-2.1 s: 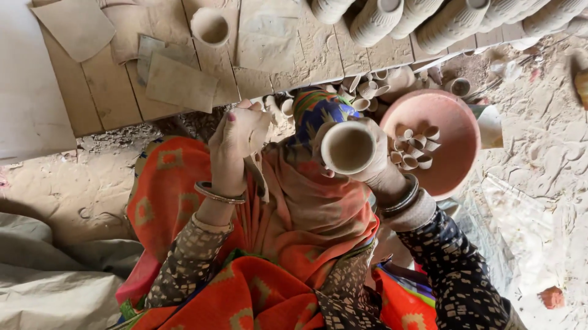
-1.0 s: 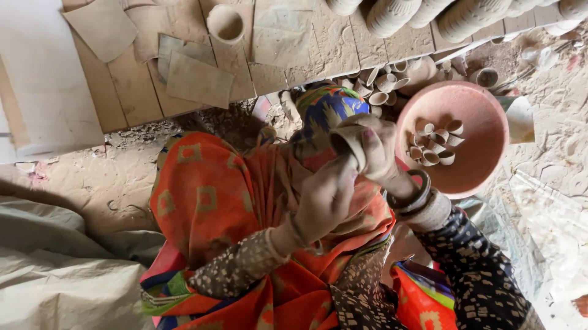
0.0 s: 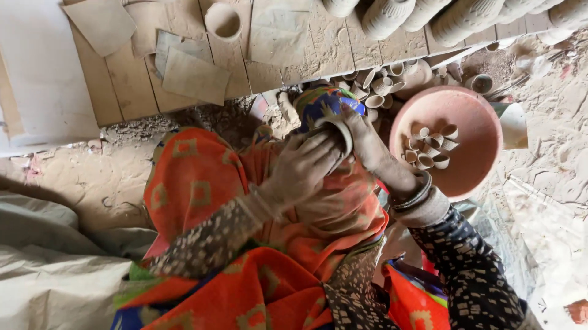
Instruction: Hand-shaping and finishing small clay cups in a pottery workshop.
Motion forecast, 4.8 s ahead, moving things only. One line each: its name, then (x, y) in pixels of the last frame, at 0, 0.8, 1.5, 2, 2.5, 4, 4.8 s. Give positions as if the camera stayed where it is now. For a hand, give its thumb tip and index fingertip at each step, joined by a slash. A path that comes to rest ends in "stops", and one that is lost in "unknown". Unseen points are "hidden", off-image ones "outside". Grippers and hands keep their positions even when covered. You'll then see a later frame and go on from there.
small ribbed clay cup: (337, 140) (342, 139) (339, 148) (362, 139) (343, 165) (337, 149) (351, 159)
dusty piece of sandpaper: (322, 135) (289, 144) (327, 157) (306, 145) (319, 181) (287, 153) (308, 153)
left hand: (337, 162)/(339, 144) (339, 162)/(345, 150) (344, 173)/(346, 154) (313, 151)/(319, 127) (338, 186)/(345, 185) (335, 159)/(342, 152) (315, 172)/(318, 158)
right hand: (345, 117)/(324, 128) (354, 111)/(331, 127) (347, 125)/(334, 125) (356, 128)/(347, 130) (350, 158)/(335, 149) (350, 133)/(339, 131) (370, 122)/(336, 137)

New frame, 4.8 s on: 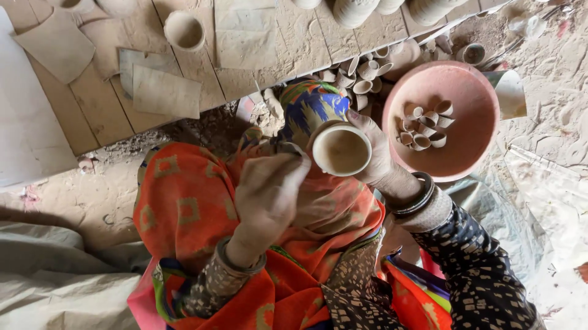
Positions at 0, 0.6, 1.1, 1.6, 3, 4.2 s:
small ribbed clay cup: (341, 149) (336, 159) (321, 156) (340, 159) (347, 138) (309, 139)
dusty piece of sandpaper: (288, 152) (273, 177) (308, 168) (256, 173) (299, 159) (291, 176)
left hand: (298, 171)/(299, 157) (337, 183)/(334, 166) (327, 174)/(324, 166) (269, 177)/(277, 165) (293, 145)/(298, 134) (250, 154)/(281, 139)
right hand: (356, 109)/(323, 128) (340, 135)/(324, 134) (325, 149)/(316, 140) (317, 148)/(315, 131) (347, 139)/(344, 119) (313, 163)/(323, 112)

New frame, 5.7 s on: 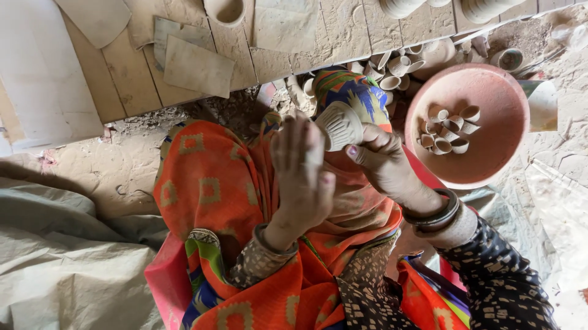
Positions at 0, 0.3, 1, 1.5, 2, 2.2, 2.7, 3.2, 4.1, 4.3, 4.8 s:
dusty piece of sandpaper: (314, 151) (315, 117) (329, 139) (312, 126) (303, 125) (316, 140) (333, 155) (310, 132) (336, 141) (337, 143) (329, 134)
left hand: (326, 166)/(313, 122) (329, 135)/(321, 94) (334, 151)/(334, 119) (317, 135)/(313, 118) (302, 158)/(302, 121) (322, 167)/(317, 127) (341, 162)/(331, 127) (310, 133)/(306, 103) (340, 160)/(336, 129) (343, 165)/(339, 135) (330, 144)/(328, 118)
right hand: (349, 151)/(340, 137) (351, 147)/(341, 137) (357, 149)/(345, 141) (351, 152)/(343, 143) (357, 153)/(342, 131) (355, 151)/(345, 136) (350, 151)/(346, 143) (346, 154)/(340, 145) (359, 140)/(345, 130) (360, 137)/(349, 128) (354, 139)/(347, 131)

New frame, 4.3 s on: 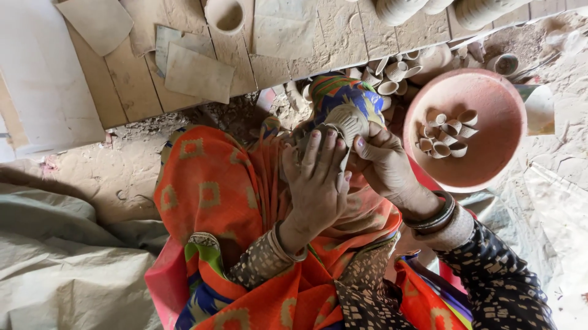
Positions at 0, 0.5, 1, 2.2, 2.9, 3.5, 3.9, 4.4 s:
small ribbed clay cup: (346, 126) (346, 128) (343, 128) (343, 130) (341, 137) (328, 140) (336, 135) (337, 136)
dusty piece of sandpaper: (336, 147) (328, 137) (326, 136) (332, 148) (318, 135) (303, 135) (328, 160) (319, 151)
left hand: (343, 168)/(338, 138) (329, 147)/(326, 121) (333, 163)/(327, 133) (334, 164)/(330, 134) (331, 154)/(321, 125) (288, 145)/(304, 128) (331, 173)/(324, 139) (326, 155)/(314, 118)
right hand: (359, 140)/(348, 131) (353, 141)/(346, 134) (355, 141)/(345, 130) (351, 153)/(341, 142) (347, 156)/(335, 149) (342, 167)/(335, 147) (346, 162)/(338, 149) (340, 161)/(331, 150)

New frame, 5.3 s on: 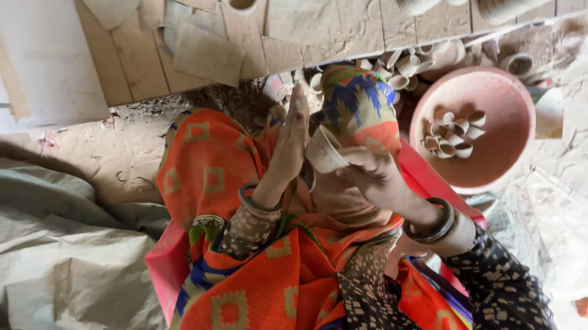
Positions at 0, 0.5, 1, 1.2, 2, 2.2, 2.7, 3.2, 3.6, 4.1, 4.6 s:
small ribbed clay cup: (325, 151) (340, 145) (345, 132) (335, 143) (333, 140) (340, 140) (331, 150) (318, 160) (333, 141) (340, 132) (338, 139)
dusty piece of sandpaper: (304, 133) (317, 129) (331, 147) (313, 132) (303, 130) (324, 147) (314, 142) (308, 148) (298, 133) (326, 153) (323, 145)
left hand: (302, 120)/(299, 91) (322, 149)/(330, 116) (340, 160)/(329, 122) (321, 144)/(313, 109) (290, 142)/(308, 118) (335, 167)/(330, 130) (318, 145)/(314, 109) (294, 131)/(314, 109) (298, 151)/(304, 116) (339, 163)/(333, 126) (331, 149)/(319, 114)
right hand: (345, 172)/(336, 156) (349, 169)/(342, 154) (351, 157)/(341, 149) (347, 163)/(333, 153) (346, 163)/(340, 144) (341, 169)/(335, 151) (338, 179)/(328, 162) (338, 183)/(325, 169) (347, 166)/(339, 147) (345, 166)/(335, 151) (348, 158)/(339, 147)

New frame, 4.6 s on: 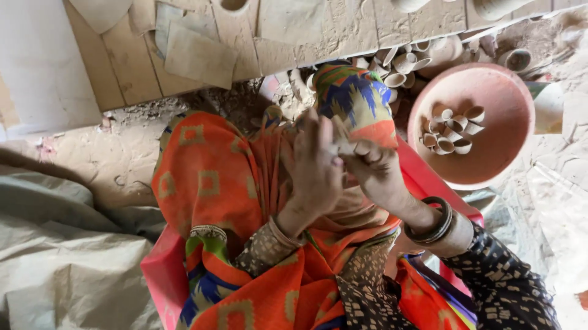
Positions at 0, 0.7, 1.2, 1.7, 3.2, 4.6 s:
small ribbed clay cup: (340, 137) (336, 139) (347, 132) (335, 140) (359, 151) (338, 179)
dusty piece of sandpaper: (325, 142) (310, 130) (322, 140) (309, 129) (300, 148) (305, 158)
left hand: (333, 147)/(322, 111) (328, 150)/(321, 108) (341, 160)/(327, 119) (294, 158)/(290, 133) (297, 167)/(299, 129) (296, 192)/(308, 167)
right hand: (349, 156)/(341, 145) (348, 162)/(340, 146) (350, 162)/(342, 153) (343, 169)/(341, 148) (383, 125)/(355, 125) (359, 199)/(344, 172)

